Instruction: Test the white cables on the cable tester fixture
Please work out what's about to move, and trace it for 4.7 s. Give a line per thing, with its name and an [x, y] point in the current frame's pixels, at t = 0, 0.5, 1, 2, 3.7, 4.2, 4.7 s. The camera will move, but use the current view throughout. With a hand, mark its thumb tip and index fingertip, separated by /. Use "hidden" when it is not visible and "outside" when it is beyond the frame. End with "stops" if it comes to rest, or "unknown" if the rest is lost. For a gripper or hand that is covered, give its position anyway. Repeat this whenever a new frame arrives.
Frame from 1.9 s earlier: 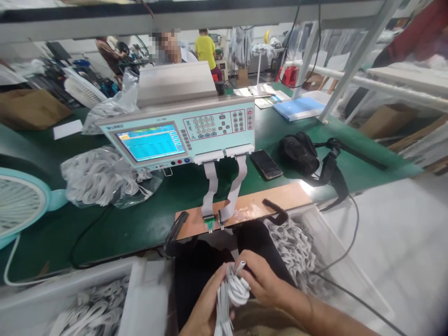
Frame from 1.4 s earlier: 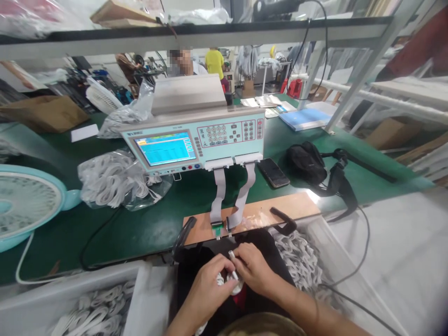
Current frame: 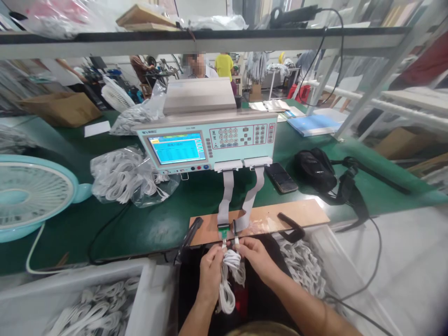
coiled white cable: [226, 295] [228, 296] [238, 294] [256, 290] hidden hidden [247, 291]
left hand: [227, 248]/[228, 255] [227, 247]/[231, 254] [227, 242]/[228, 254] [247, 255]/[250, 256] unknown
right hand: [236, 245]/[240, 255] [235, 243]/[233, 250] [235, 244]/[232, 249] [252, 290]/[252, 290] outside unknown

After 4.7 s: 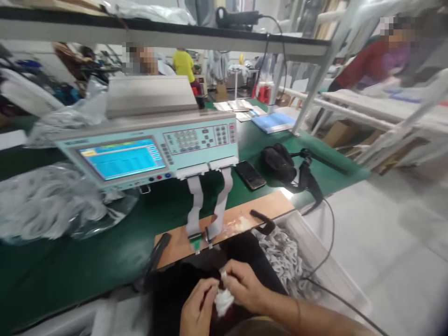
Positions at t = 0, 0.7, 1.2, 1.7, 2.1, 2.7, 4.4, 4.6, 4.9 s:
coiled white cable: [223, 301] [214, 272] [213, 273] [213, 273] [212, 273] [213, 273] hidden hidden [212, 271]
left hand: [215, 289]/[219, 286] [201, 262]/[208, 262] [197, 260]/[201, 269] [199, 259]/[202, 268] [197, 259]/[204, 256] [198, 258]/[204, 263] unknown
right hand: [225, 278]/[225, 286] [208, 250]/[213, 258] [207, 251]/[211, 259] stops

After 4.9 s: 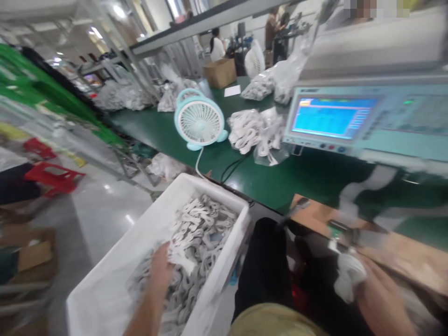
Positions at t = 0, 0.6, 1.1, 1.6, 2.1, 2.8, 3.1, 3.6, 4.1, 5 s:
coiled white cable: [349, 274] [356, 280] [384, 322] hidden hidden hidden hidden hidden hidden hidden
coiled white cable: [181, 254] [317, 267] [337, 270] [366, 318] [355, 317] outside outside [330, 293] [351, 281] [346, 275]
coiled white cable: hidden [313, 296] [333, 318] [329, 316] [325, 314] [306, 287] [299, 278] [305, 303] [340, 305] [330, 285]
left hand: [168, 235]/[166, 233] [332, 248]/[328, 249] [347, 275]/[338, 262] unknown
right hand: [351, 252]/[345, 254] [367, 257]/[358, 265] [392, 300]/[393, 313] [369, 332]/[359, 314] [364, 315]/[365, 317] outside/[349, 331] outside [353, 294]/[347, 295] [363, 263]/[361, 272] [371, 259]/[361, 266]

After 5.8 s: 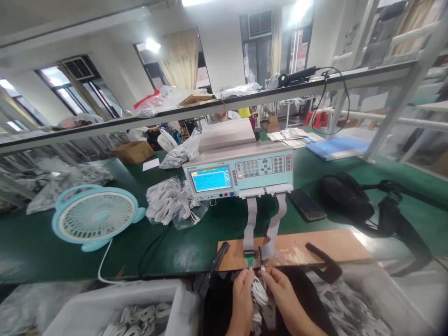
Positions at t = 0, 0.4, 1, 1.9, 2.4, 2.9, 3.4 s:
coiled white cable: [259, 291] [269, 309] hidden hidden hidden hidden hidden
coiled white cable: [255, 316] [263, 331] [286, 325] [273, 312] [268, 298] stops
left hand: [256, 270]/[258, 278] [260, 280]/[266, 284] [288, 333]/outside [266, 291]/[263, 302] [258, 293]/[258, 283] [254, 278]/[257, 291] [254, 274]/[258, 285]
right hand: [262, 272]/[261, 280] [267, 281]/[275, 294] [286, 308]/[278, 321] [273, 287]/[275, 296] [267, 275]/[269, 284] [264, 270]/[265, 279] [263, 271]/[265, 280]

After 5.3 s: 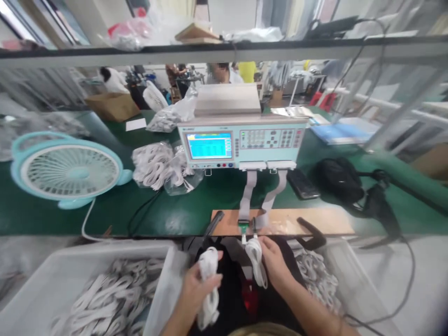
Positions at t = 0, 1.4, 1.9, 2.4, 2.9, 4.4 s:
coiled white cable: [209, 266] [257, 270] [263, 274] [256, 297] [262, 297] [257, 256]
coiled white cable: [208, 310] [250, 306] [254, 293] [241, 335] [242, 328] [229, 281]
left hand: [230, 270]/[228, 255] [261, 264]/[255, 251] [266, 283]/[258, 261] [257, 289]/[255, 283] [256, 281]/[255, 290] [246, 245]/[246, 257]
right hand: [255, 239]/[255, 249] [305, 260]/[301, 255] [272, 277]/[270, 277] [266, 298]/[264, 296] [266, 282]/[263, 283] [256, 237]/[256, 246]

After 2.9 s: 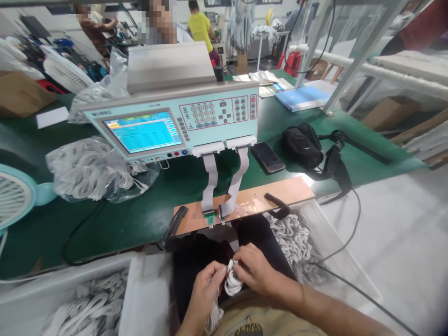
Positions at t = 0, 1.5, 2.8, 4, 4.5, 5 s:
coiled white cable: [233, 280] [225, 244] [222, 243] hidden hidden hidden
coiled white cable: [214, 316] [196, 279] hidden [241, 258] [234, 277] [231, 250]
left hand: [227, 267]/[227, 275] [212, 236]/[214, 248] [213, 228]/[216, 232] [231, 258]/[231, 247] [228, 260]/[230, 261] [222, 246]/[221, 243]
right hand: [237, 265]/[235, 266] [219, 227]/[223, 234] [218, 231]/[219, 235] [247, 268]/[241, 260] [239, 264]/[234, 271] [229, 232]/[231, 240]

